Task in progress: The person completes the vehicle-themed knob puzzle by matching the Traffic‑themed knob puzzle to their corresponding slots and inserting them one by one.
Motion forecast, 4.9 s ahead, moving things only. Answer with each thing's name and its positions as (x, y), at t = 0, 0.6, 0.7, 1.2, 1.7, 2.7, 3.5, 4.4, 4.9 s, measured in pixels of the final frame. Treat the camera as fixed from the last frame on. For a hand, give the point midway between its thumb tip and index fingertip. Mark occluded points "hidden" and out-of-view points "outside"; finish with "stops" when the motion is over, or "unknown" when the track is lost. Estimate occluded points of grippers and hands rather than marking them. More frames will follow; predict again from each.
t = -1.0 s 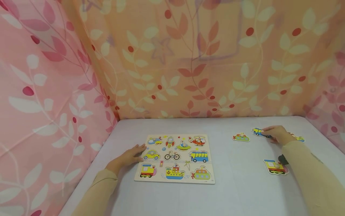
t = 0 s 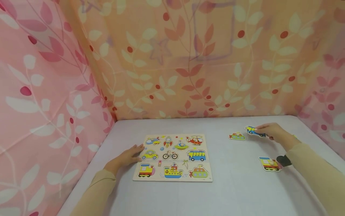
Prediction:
blue bus puzzle piece: (256, 131) (250, 132) (249, 132) (243, 131) (236, 133) (222, 136) (209, 142) (200, 151) (197, 156)
right hand: (256, 130) (250, 131) (249, 130) (243, 129) (235, 131) (221, 135) (207, 142) (198, 151) (195, 154)

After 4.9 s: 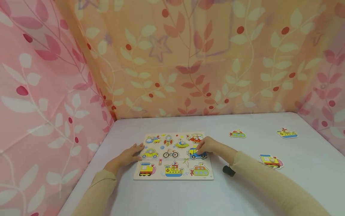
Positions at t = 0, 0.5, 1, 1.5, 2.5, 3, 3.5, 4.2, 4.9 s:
red and yellow train puzzle piece: (271, 161) (271, 161) (271, 161) (271, 161) (271, 161) (272, 161) (271, 161) (262, 158) (249, 155)
right hand: (196, 153) (197, 152) (213, 145) (235, 139) (272, 157) (273, 162) (272, 163) (262, 159) (248, 156)

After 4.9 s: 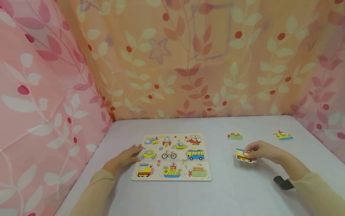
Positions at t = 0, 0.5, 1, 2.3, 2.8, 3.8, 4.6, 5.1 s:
red and yellow train puzzle piece: (246, 155) (238, 155) (230, 155) (209, 156) (201, 158) (189, 163) (180, 166) (175, 166)
right hand: (245, 157) (236, 157) (229, 157) (207, 158) (200, 161) (188, 165) (179, 169) (173, 168)

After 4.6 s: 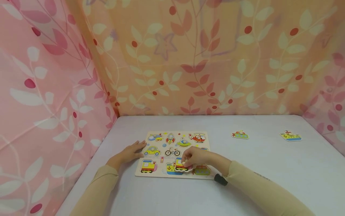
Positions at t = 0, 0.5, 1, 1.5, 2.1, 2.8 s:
red and yellow train puzzle piece: (184, 164) (179, 164) (173, 162) (165, 162) (154, 163) (148, 166)
right hand: (182, 166) (177, 166) (172, 163) (163, 164) (152, 164) (146, 166)

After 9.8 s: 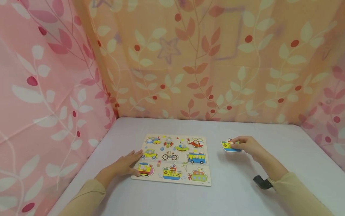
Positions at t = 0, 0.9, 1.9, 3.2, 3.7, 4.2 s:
yellow and blue ship puzzle piece: (232, 146) (215, 150) (196, 159) (175, 170) (171, 172) (172, 172)
right hand: (231, 145) (213, 149) (194, 158) (174, 169) (171, 171) (194, 156)

